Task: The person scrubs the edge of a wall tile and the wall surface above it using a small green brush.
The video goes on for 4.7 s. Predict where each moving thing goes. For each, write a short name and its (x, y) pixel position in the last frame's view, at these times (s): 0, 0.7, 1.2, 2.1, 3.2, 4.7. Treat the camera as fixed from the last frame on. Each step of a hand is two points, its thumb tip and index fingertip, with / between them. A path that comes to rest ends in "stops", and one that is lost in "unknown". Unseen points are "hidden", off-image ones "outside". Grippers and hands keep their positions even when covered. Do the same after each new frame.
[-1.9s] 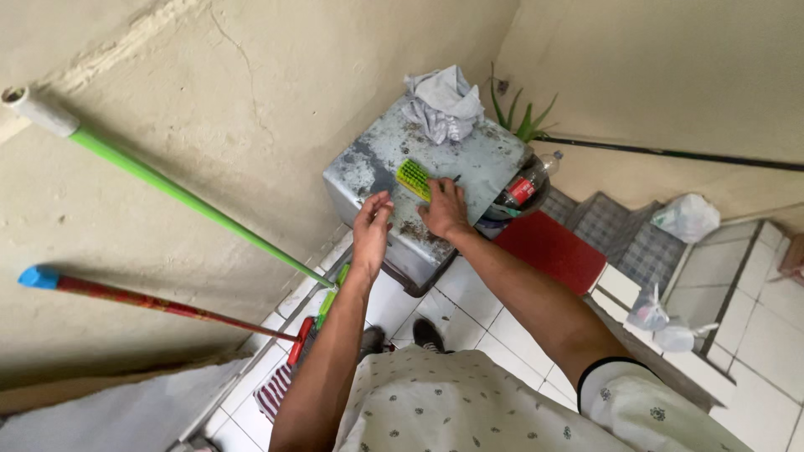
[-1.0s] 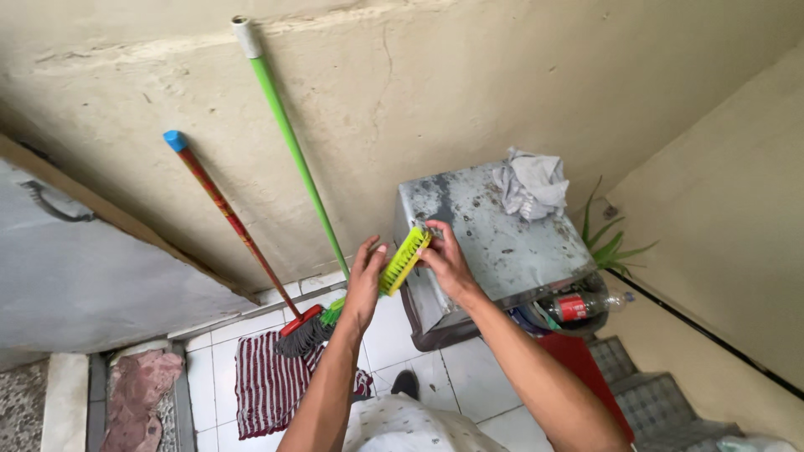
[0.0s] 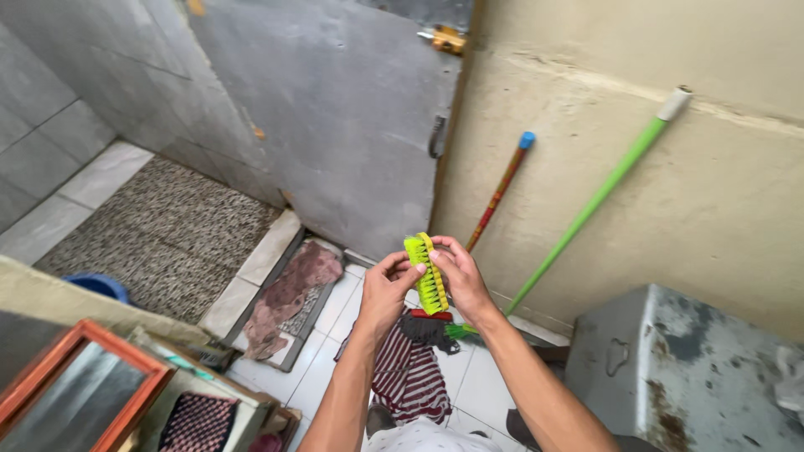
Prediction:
small green scrub brush: (426, 274) (225, 308) (239, 248) (264, 124) outside outside
left hand: (422, 268)/(419, 254) (217, 308)/(213, 302) (228, 251)/(223, 245) (233, 115)/(260, 107) outside outside
right hand: (434, 253)/(426, 243) (204, 304)/(200, 290) (225, 234)/(218, 234) (260, 100)/(247, 100) outside outside

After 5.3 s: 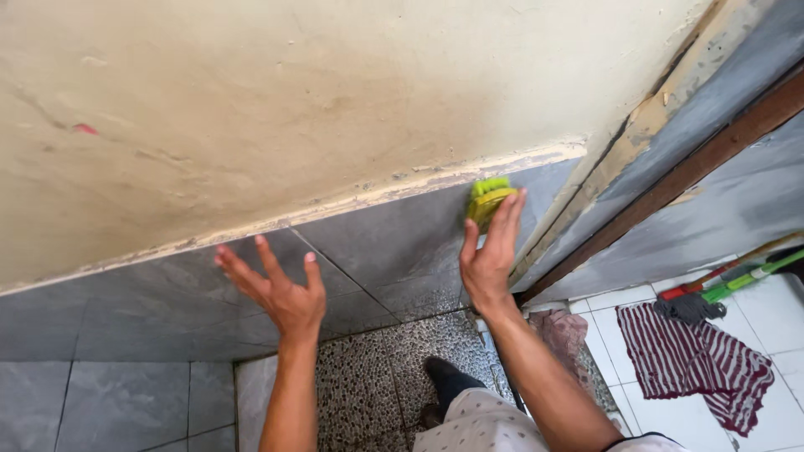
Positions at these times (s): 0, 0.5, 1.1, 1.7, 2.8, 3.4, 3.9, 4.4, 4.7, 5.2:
small green scrub brush: (490, 203) (502, 185) (534, 184) (491, 216) (433, 233) (411, 228) (376, 234) (339, 239) (386, 250) (379, 265)
left hand: (308, 257)/(255, 241) (254, 247)/(192, 234) (245, 250)/(194, 238) (244, 250)/(193, 239) (246, 250)/(195, 240) (243, 252)/(193, 242) stops
right hand: (473, 220)/(514, 195) (484, 205)/(529, 179) (512, 200)/(563, 182) (474, 223)/(527, 209) (417, 241)/(464, 222) (394, 242)/(440, 223) (361, 246)/(405, 219) (319, 255)/(349, 228) (368, 255)/(401, 242) (363, 259)/(398, 246)

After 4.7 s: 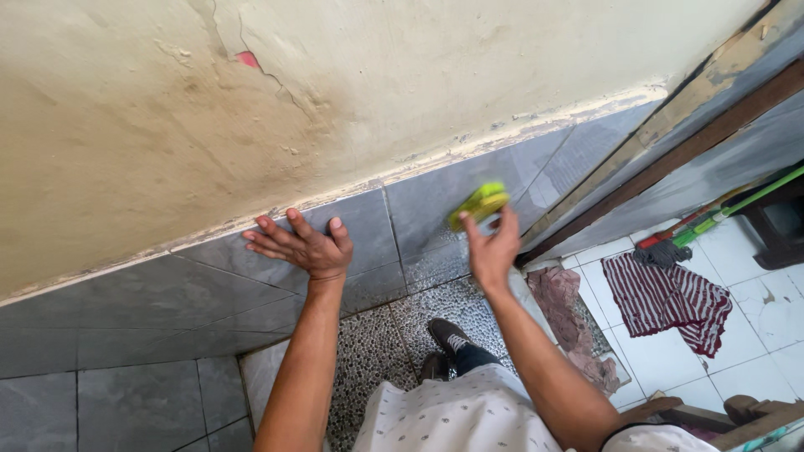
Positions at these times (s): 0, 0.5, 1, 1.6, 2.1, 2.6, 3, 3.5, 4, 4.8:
small green scrub brush: (479, 206) (463, 224) (438, 241) (406, 248) (406, 246) (399, 229) (395, 233) (407, 215) (419, 212) (478, 205)
right hand: (461, 213)/(493, 196) (446, 219)/(481, 202) (427, 242)/(447, 229) (405, 254)/(422, 243) (404, 251)/(419, 243) (391, 239)/(409, 226) (383, 236)/(404, 222) (394, 222)/(418, 206) (404, 221)/(431, 200) (466, 202)/(500, 190)

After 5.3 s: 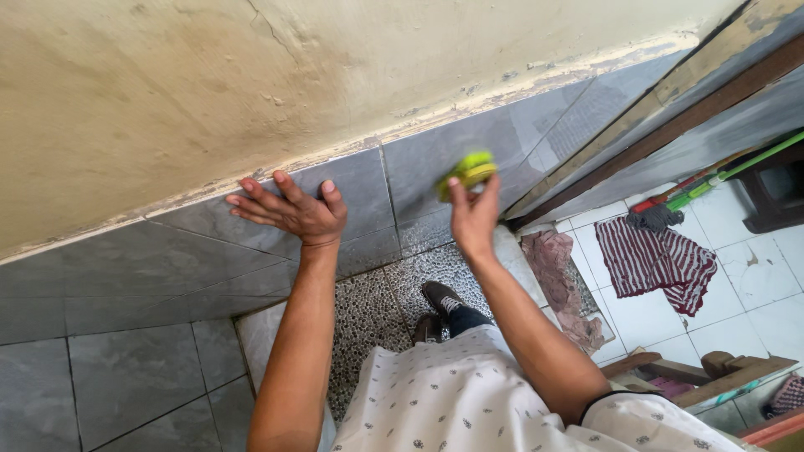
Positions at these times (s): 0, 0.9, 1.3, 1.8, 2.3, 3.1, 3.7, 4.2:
small green scrub brush: (466, 176) (519, 148) (555, 125) (579, 121) (637, 99) (565, 132) (570, 137) (498, 176)
right hand: (453, 176)/(486, 157) (503, 145)/(536, 134) (541, 127)/(577, 118) (576, 112)/(604, 102) (636, 82)/(658, 74) (559, 138)/(586, 127) (564, 139)/(587, 128) (495, 179)/(512, 166)

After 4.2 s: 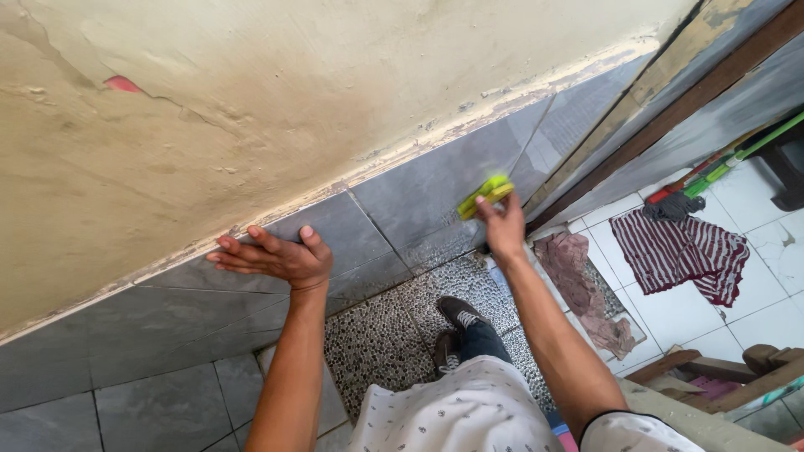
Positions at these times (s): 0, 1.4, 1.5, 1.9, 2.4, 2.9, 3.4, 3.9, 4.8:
small green scrub brush: (485, 197) (518, 200) (501, 205) (522, 196) (488, 214) (477, 219) (453, 228) (444, 226) (435, 210)
right hand: (481, 200)/(499, 185) (510, 198)/(525, 188) (497, 205)/(511, 195) (514, 195)/(527, 184) (480, 212)/(495, 204) (468, 218)/(483, 211) (446, 227)/(454, 220) (443, 223)/(452, 217) (438, 215)/(449, 208)

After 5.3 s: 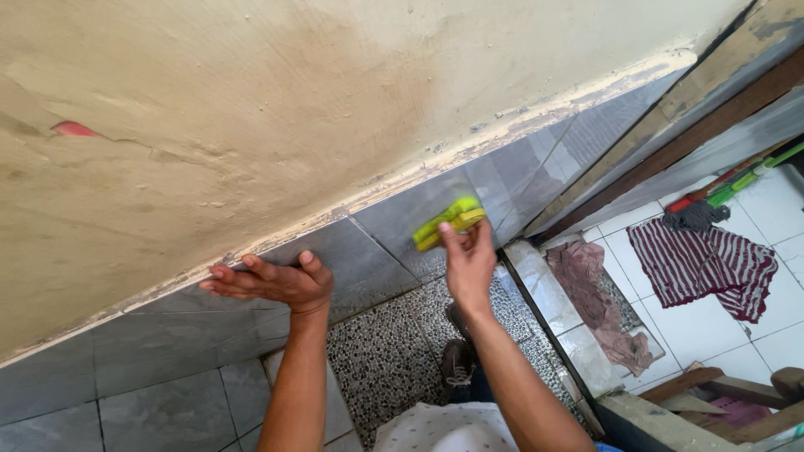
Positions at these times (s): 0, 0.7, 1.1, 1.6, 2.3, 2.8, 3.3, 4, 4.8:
small green scrub brush: (448, 222) (464, 228) (511, 190) (505, 178) (526, 190) (549, 179) (574, 166) (450, 220) (484, 207)
left hand: (302, 254)/(243, 260) (302, 256)/(244, 259) (300, 256)/(241, 259) (299, 255)/(241, 260) (298, 258)/(238, 262) (297, 259)/(237, 263) (297, 259)/(237, 263) (298, 261)/(238, 263) (292, 270)/(244, 264)
right hand: (445, 228)/(463, 215) (455, 225)/(481, 213) (503, 193)/(531, 180) (488, 189)/(527, 166) (510, 189)/(550, 169) (541, 174)/(579, 149) (564, 165)/(606, 148) (434, 232)/(467, 213) (469, 218)/(505, 199)

